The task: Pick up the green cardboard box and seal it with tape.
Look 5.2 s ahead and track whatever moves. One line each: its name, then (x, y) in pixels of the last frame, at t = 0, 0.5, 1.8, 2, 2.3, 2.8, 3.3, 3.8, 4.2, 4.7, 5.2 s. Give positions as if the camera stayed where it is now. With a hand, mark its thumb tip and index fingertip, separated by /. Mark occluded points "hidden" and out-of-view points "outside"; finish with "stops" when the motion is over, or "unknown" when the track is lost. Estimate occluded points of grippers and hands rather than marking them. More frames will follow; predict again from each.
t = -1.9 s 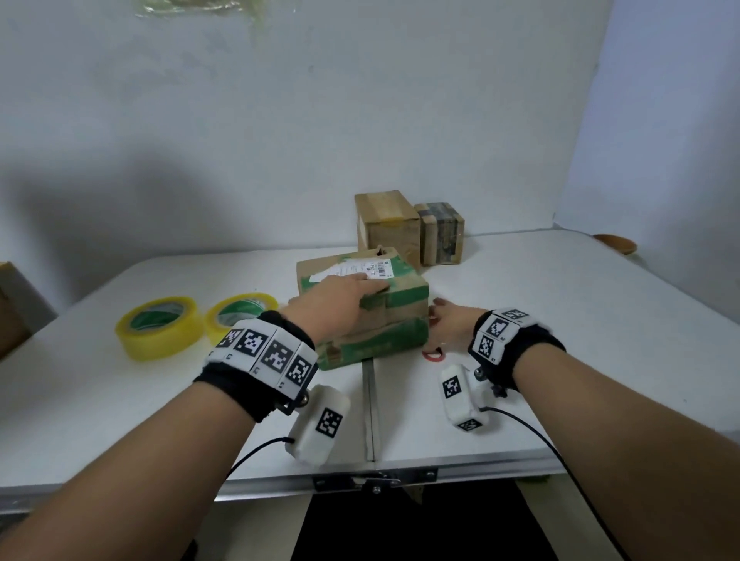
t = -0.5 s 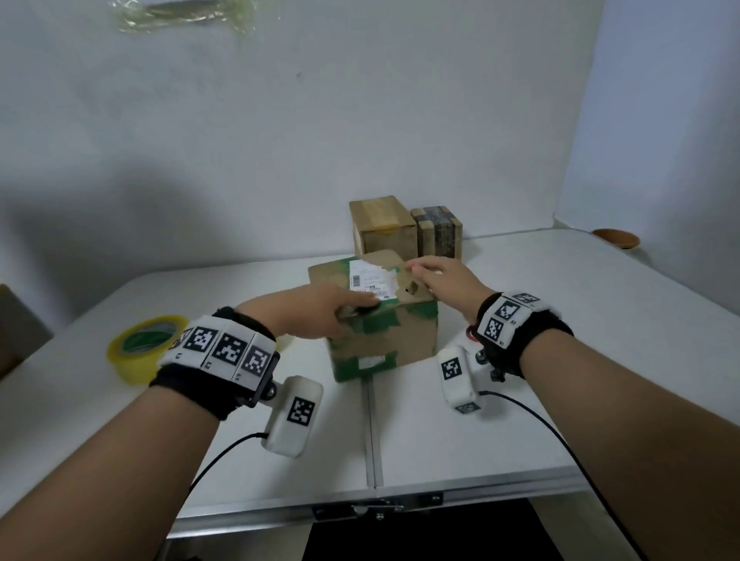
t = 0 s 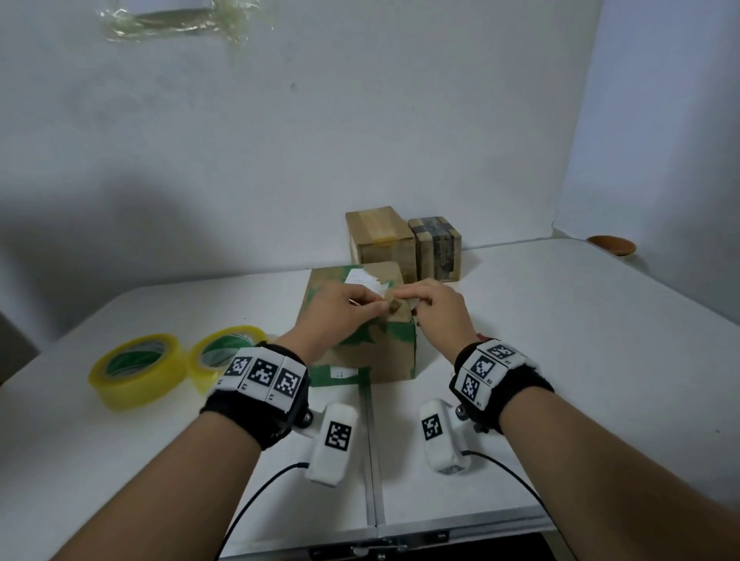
green printed cardboard box: (358, 324) (358, 322) (362, 325) (356, 324) (350, 325) (350, 325) (350, 325) (357, 331) (355, 328) (300, 346) (301, 343)
yellow tape roll: (225, 353) (225, 353) (225, 353) (225, 353) (228, 362) (210, 263) (252, 237) (431, 250) (442, 317) (379, 343) (419, 343)
left hand: (393, 303)/(389, 307) (394, 298)/(389, 305) (351, 268)/(356, 274) (273, 273)/(276, 277) (262, 369)/(235, 372) (246, 298)/(228, 297) (294, 253)/(288, 250) (368, 288)/(364, 271) (365, 332)/(358, 298) (311, 341)/(302, 314) (411, 305)/(412, 284)
right hand: (422, 296)/(395, 291) (411, 292)/(395, 294) (398, 283)/(399, 298) (397, 275)/(400, 296) (374, 252)/(372, 269) (325, 242)/(289, 206) (300, 213)/(296, 205) (436, 194)/(434, 197) (442, 271)/(436, 272) (369, 292)/(366, 294) (417, 293)/(407, 291)

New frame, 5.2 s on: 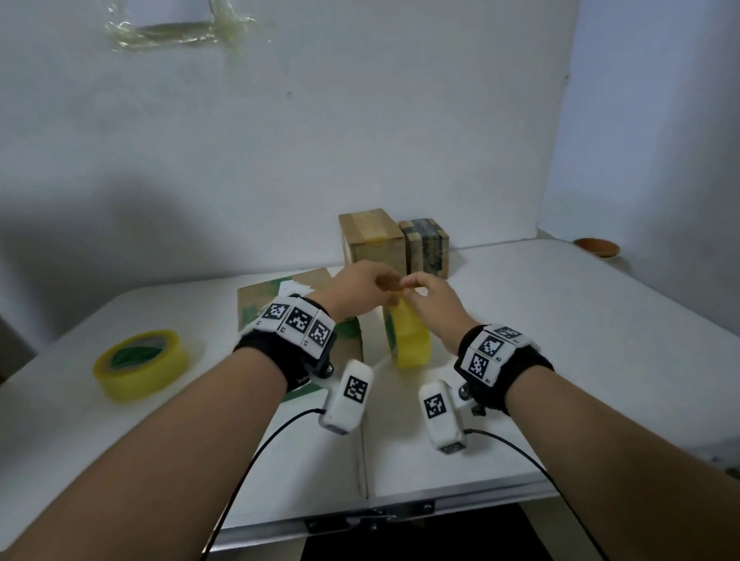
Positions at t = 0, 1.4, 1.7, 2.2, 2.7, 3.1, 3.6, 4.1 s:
green printed cardboard box: (298, 312) (298, 312) (298, 312) (298, 335) (298, 339) (302, 333) (292, 338) (285, 346)
yellow tape roll: (406, 331) (364, 374) (359, 389) (361, 387) (359, 384) stops
left hand: (399, 298)/(400, 280) (321, 276)/(315, 280) (307, 281)/(308, 287) (312, 280)/(310, 286) (320, 291)/(314, 290) (293, 286)/(306, 287) (314, 296)/(319, 286) (324, 321)/(336, 305)
right hand: (405, 288)/(396, 286) (353, 323)/(350, 343) (340, 333)/(345, 349) (342, 334)/(345, 354) (338, 330)/(342, 354) (338, 333)/(341, 355) (337, 329)/(344, 354) (337, 325)/(342, 353)

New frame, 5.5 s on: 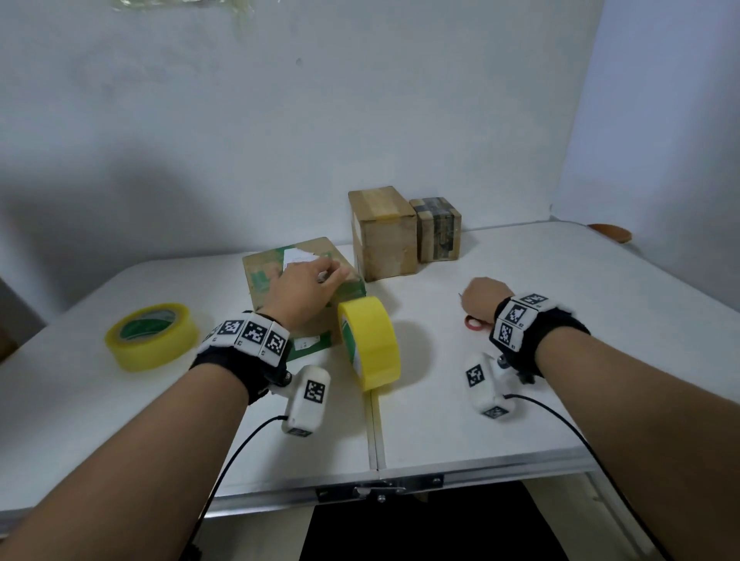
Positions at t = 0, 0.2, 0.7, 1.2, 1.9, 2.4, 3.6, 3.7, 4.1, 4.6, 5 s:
yellow tape roll: (369, 342) (369, 342) (369, 342) (369, 342) (367, 344) (370, 352) (327, 349) (327, 349) (327, 349) (328, 349) (300, 339)
red-handled scissors: (474, 318) (476, 317) (440, 294) (390, 308) (389, 316) (395, 321) (389, 279) (376, 274) (333, 257) (334, 269) (334, 277)
left hand: (344, 267)/(340, 275) (340, 265)/(340, 275) (339, 265)/(340, 276) (340, 269)/(340, 273) (352, 278)/(340, 279) (356, 284)/(339, 280) (336, 298)/(342, 264) (335, 300)/(341, 265) (324, 294)/(329, 265) (324, 335)/(311, 347) (327, 324)/(310, 290)
right hand: (461, 299)/(468, 313) (467, 305)/(491, 316) (440, 303)/(443, 307) (368, 286)/(372, 320) (353, 316)/(356, 326) (362, 319)/(365, 337) (363, 279)/(386, 299) (359, 287)/(379, 292) (334, 269)/(335, 250) (337, 285)/(337, 264) (334, 294)/(337, 271)

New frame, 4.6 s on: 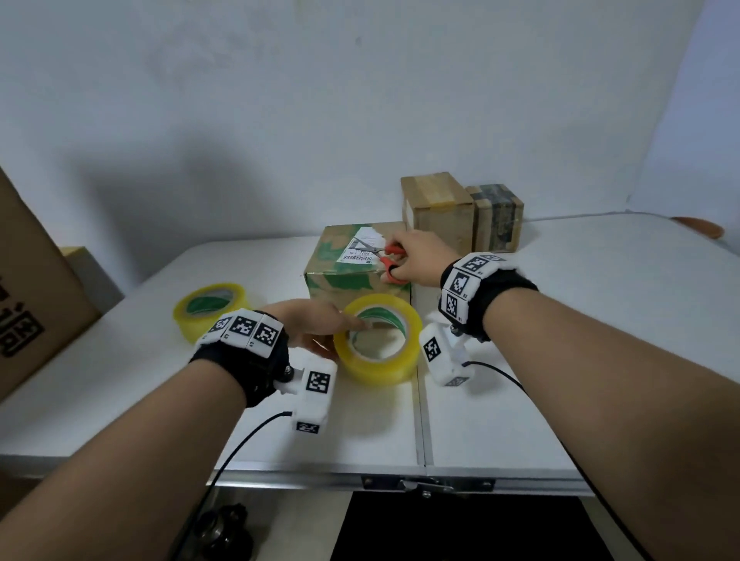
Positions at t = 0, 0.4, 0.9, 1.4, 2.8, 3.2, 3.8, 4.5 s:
yellow tape roll: (378, 339) (352, 328) (365, 345) (365, 358) (364, 363) (364, 361) (365, 363) (354, 359)
red-handled scissors: (387, 258) (387, 266) (391, 267) (395, 265) (415, 306) (407, 303) (446, 317) hidden
left hand: (373, 324)/(359, 334) (378, 313)/(362, 278) (398, 313)/(380, 306) (408, 304)/(388, 305) (404, 308)/(392, 314) (405, 309)/(392, 315) (404, 307)/(389, 310) (391, 305)/(385, 314)
right hand: (388, 274)/(388, 252) (384, 283)/(388, 260) (383, 281)/(388, 258) (391, 284)/(389, 254) (411, 326)/(417, 322) (399, 304)/(406, 310) (459, 324)/(482, 313) (363, 273)/(373, 258)

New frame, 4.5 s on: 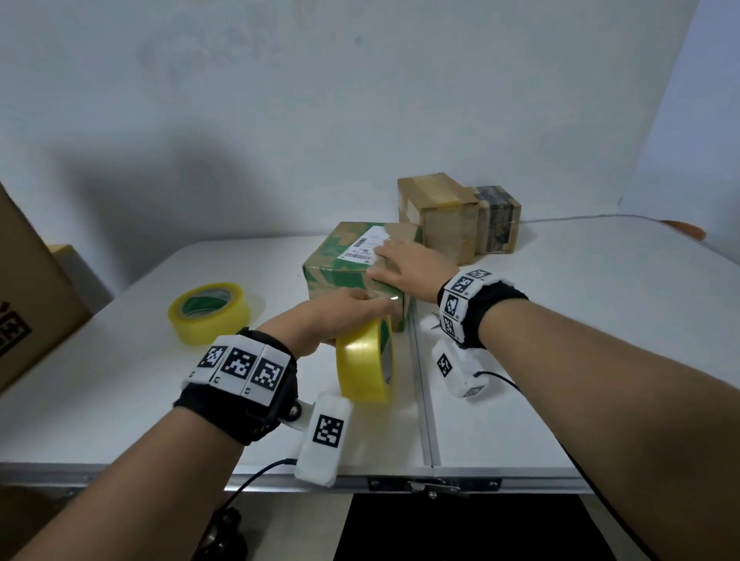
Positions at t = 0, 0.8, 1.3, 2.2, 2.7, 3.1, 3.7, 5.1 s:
green printed cardboard box: (362, 271) (363, 273) (364, 272) (374, 259) (377, 254) (386, 257) (383, 251) (405, 248)
yellow tape roll: (364, 359) (284, 335) (288, 326) stops
left hand: (397, 304)/(389, 313) (326, 313)/(317, 296) (313, 319)/(305, 297) (309, 304)/(302, 304) (348, 258)/(343, 217) (371, 256)/(363, 251) (345, 260)/(338, 245) (388, 274)/(410, 245)
right hand: (366, 272)/(376, 257) (381, 309)/(378, 248) (380, 304)/(378, 244) (389, 288)/(390, 233) (385, 261)/(391, 232) (412, 233)/(419, 263) (417, 262)/(418, 248) (427, 207)/(431, 224)

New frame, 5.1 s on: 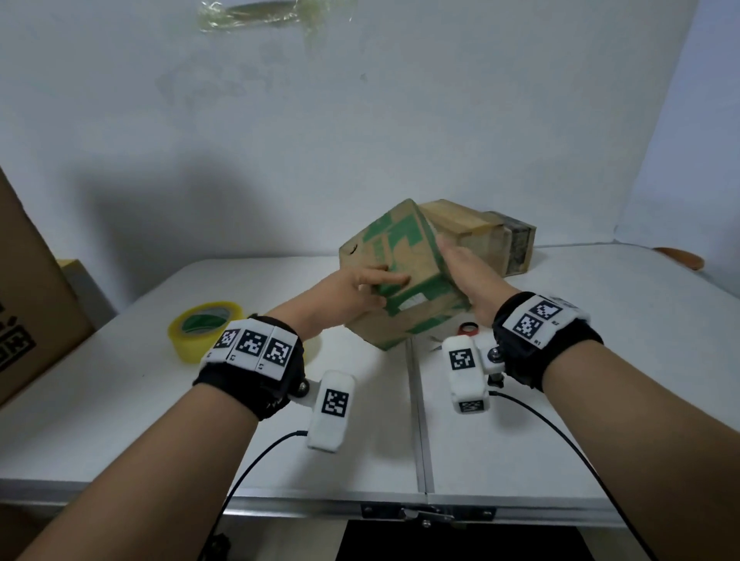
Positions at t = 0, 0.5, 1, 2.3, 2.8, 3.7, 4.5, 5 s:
green printed cardboard box: (401, 274) (393, 289) (380, 278) (366, 308) (367, 307) (367, 310) stops
yellow tape roll: (288, 352) (288, 352) (288, 352) (288, 352) (288, 352) (288, 352) (288, 352) (265, 349)
red-handled scissors: (461, 332) (461, 332) (461, 332) (461, 332) (466, 305) hidden hidden hidden
left hand: (385, 299)/(406, 270) (348, 275)/(318, 250) (350, 280)/(325, 270) (382, 292)/(370, 274) (383, 293)/(369, 272) (376, 291)/(358, 280) (374, 292)/(359, 281) (294, 359)/(272, 353)
right hand: (424, 234)/(428, 250) (429, 279)/(437, 275) (418, 260)/(446, 258) (436, 288)/(423, 281) (479, 322)/(481, 316) (392, 293)/(395, 294) (395, 290)/(405, 292) (396, 262)/(396, 276)

